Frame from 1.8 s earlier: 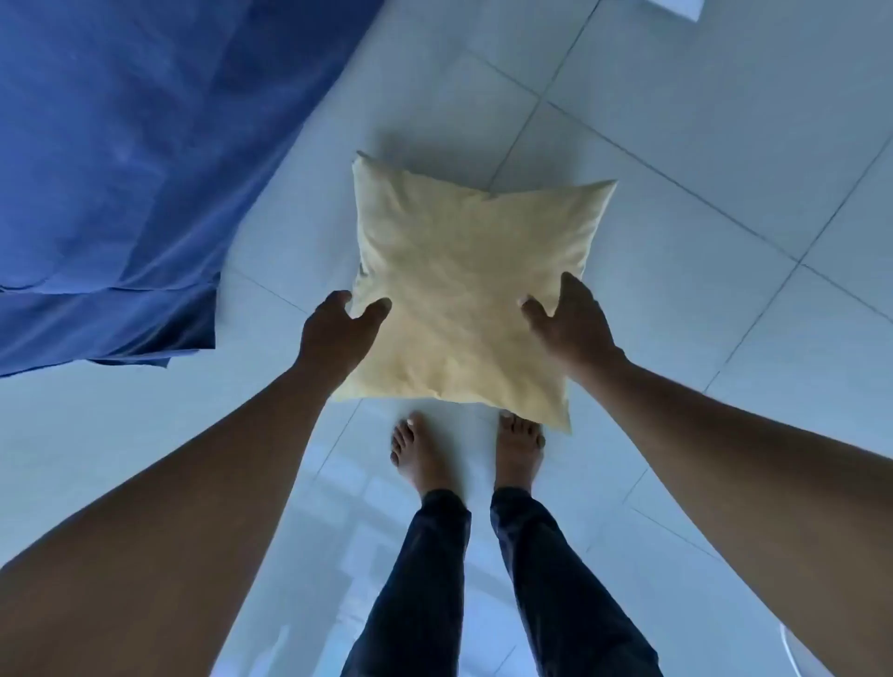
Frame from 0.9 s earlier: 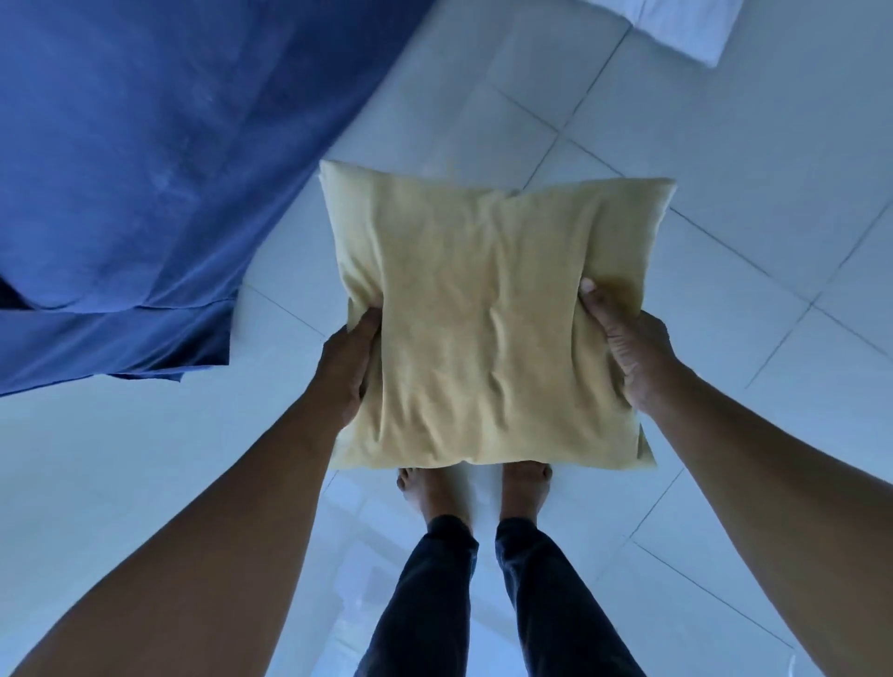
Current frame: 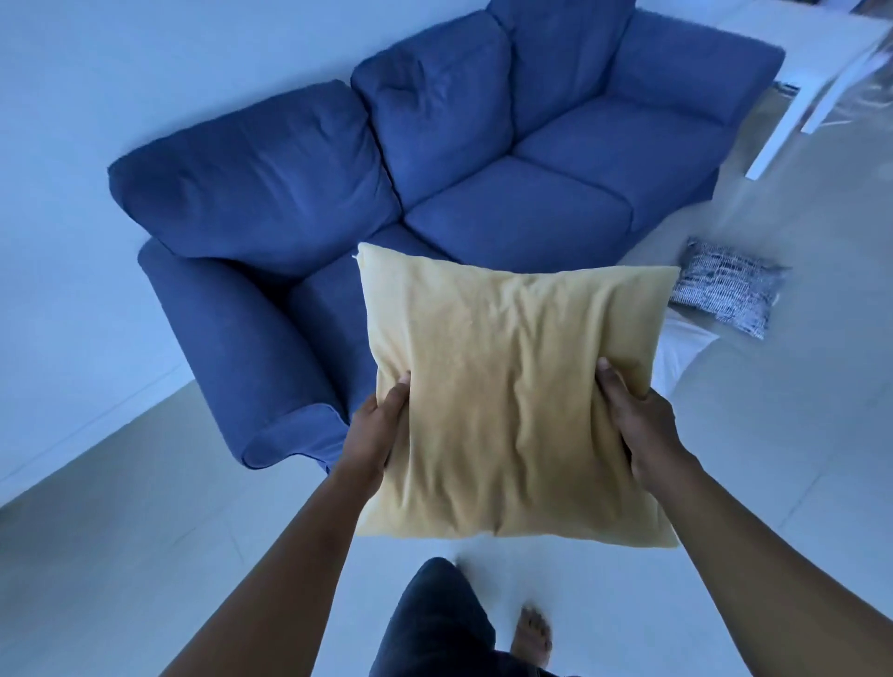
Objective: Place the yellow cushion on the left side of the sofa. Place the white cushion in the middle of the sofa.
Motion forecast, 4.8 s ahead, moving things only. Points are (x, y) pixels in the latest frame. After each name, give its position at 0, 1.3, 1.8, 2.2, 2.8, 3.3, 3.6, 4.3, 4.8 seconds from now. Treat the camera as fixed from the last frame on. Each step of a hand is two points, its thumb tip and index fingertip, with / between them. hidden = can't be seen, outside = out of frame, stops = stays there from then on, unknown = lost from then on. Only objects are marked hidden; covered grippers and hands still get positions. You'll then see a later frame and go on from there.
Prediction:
yellow cushion: (513, 402) (391, 269) (346, 242) (332, 243) (331, 243) (326, 240) (323, 238) (386, 237) (386, 237)
left hand: (411, 373)/(417, 387) (312, 245)/(323, 245) (284, 240)/(285, 246) (281, 242)/(274, 242) (222, 189)/(220, 194) (214, 194)/(211, 194) (209, 191)/(210, 203) (460, 141)/(459, 145) (661, 166)/(650, 158)
right hand: (595, 358)/(594, 377) (397, 166)/(404, 188) (363, 183)/(367, 181) (347, 195)/(355, 193) (328, 134)/(331, 132) (336, 132)/(340, 132) (341, 116)/(360, 126) (532, 132)/(555, 138) (715, 184)/(747, 189)

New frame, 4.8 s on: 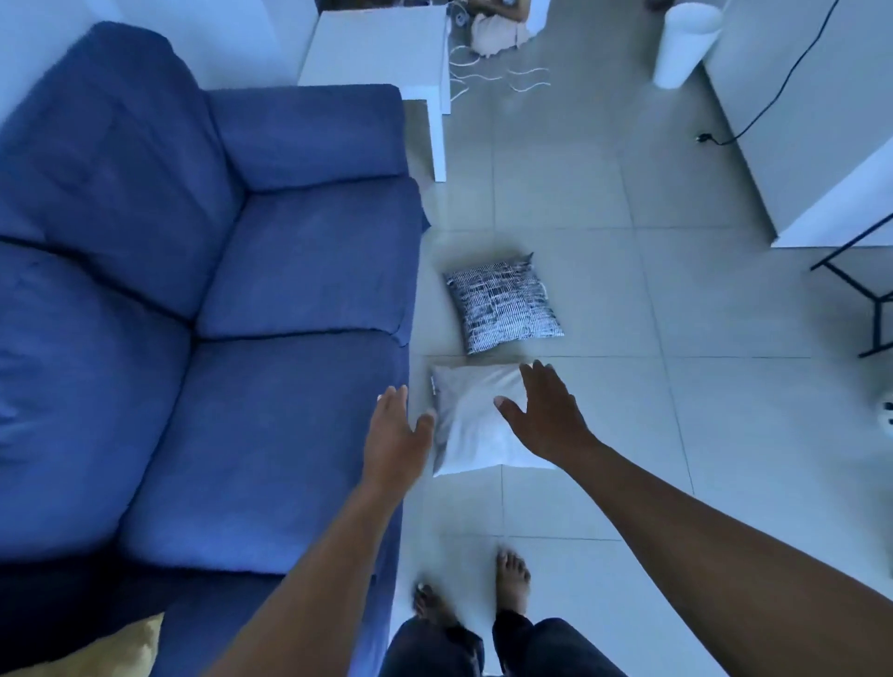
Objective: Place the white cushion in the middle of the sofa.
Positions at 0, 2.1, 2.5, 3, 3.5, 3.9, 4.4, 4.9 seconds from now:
white cushion: (486, 419) (500, 390) (503, 348) (456, 309) (293, 294) (178, 331) (94, 380) (91, 401)
left hand: (423, 411)/(396, 386) (461, 371)/(457, 373) (449, 335)/(445, 335) (374, 318)/(365, 319) (183, 345)/(177, 343) (63, 409)/(55, 408) outside outside
right hand: (499, 397)/(526, 365) (529, 346)/(534, 362) (551, 300)/(555, 305) (512, 233)/(515, 234) (316, 194)/(325, 197) (175, 232)/(186, 235) (65, 283)/(71, 283) (50, 311)/(62, 311)

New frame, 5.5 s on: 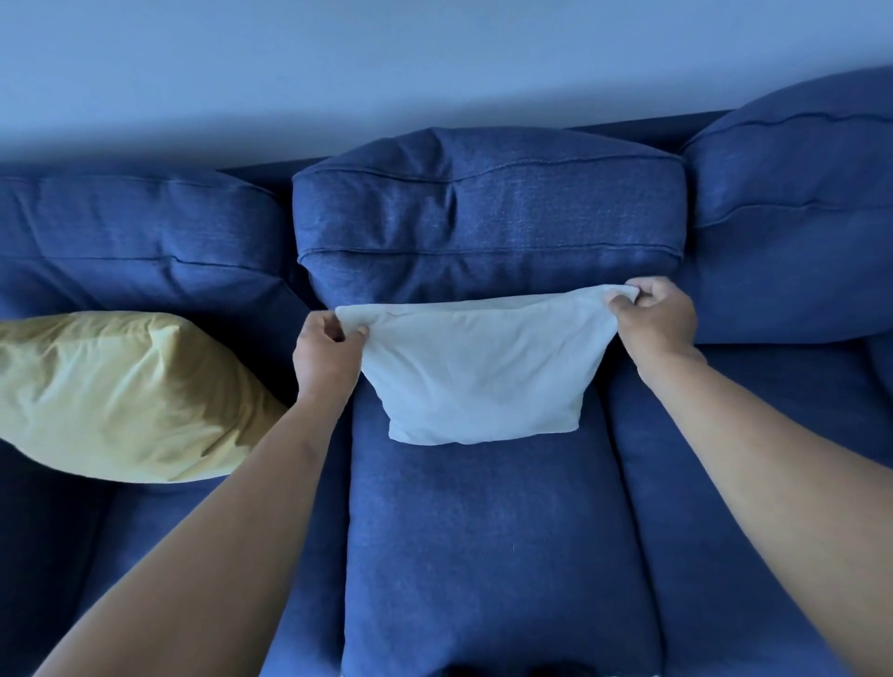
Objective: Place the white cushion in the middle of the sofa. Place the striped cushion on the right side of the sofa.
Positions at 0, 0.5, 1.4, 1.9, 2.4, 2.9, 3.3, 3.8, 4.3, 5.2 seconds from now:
white cushion: (484, 367) (484, 344) (445, 312) stops
left hand: (361, 332)/(341, 319) (430, 370)/(416, 333) (796, 635)/(777, 558) outside outside outside outside/(808, 667) outside/(777, 657) outside outside
right hand: (611, 297)/(623, 286) (527, 362)/(548, 326) outside outside outside outside outside outside outside outside

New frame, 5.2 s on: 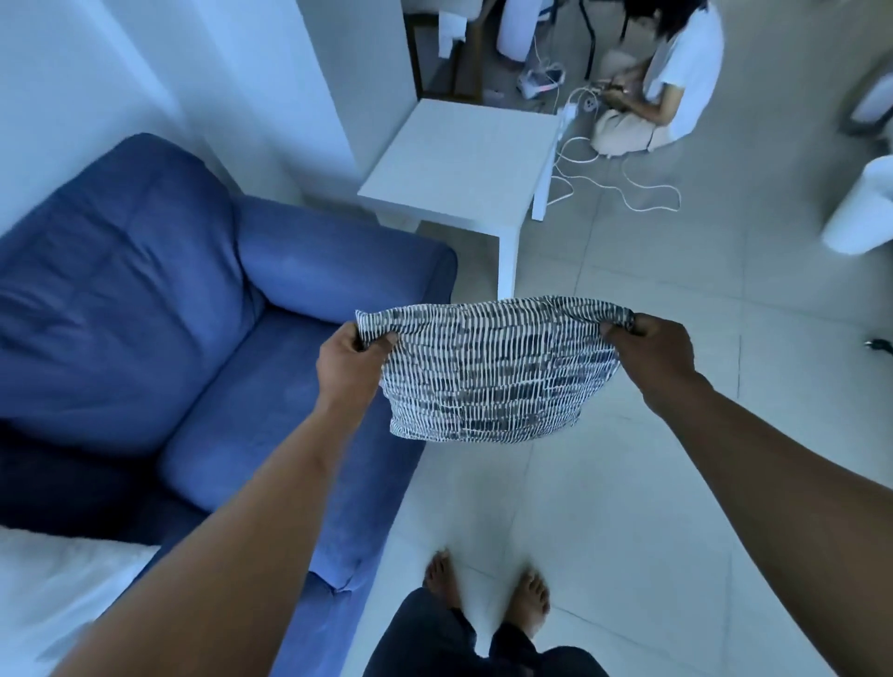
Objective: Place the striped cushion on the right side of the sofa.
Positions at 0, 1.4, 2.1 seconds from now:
black-and-white striped cushion: (495, 370) (157, 314) (147, 327)
left hand: (381, 333)/(376, 335) (66, 368)/(55, 370) (56, 374)/(57, 384)
right hand: (595, 315)/(605, 339) (190, 234)/(196, 237) (159, 256)/(160, 255)

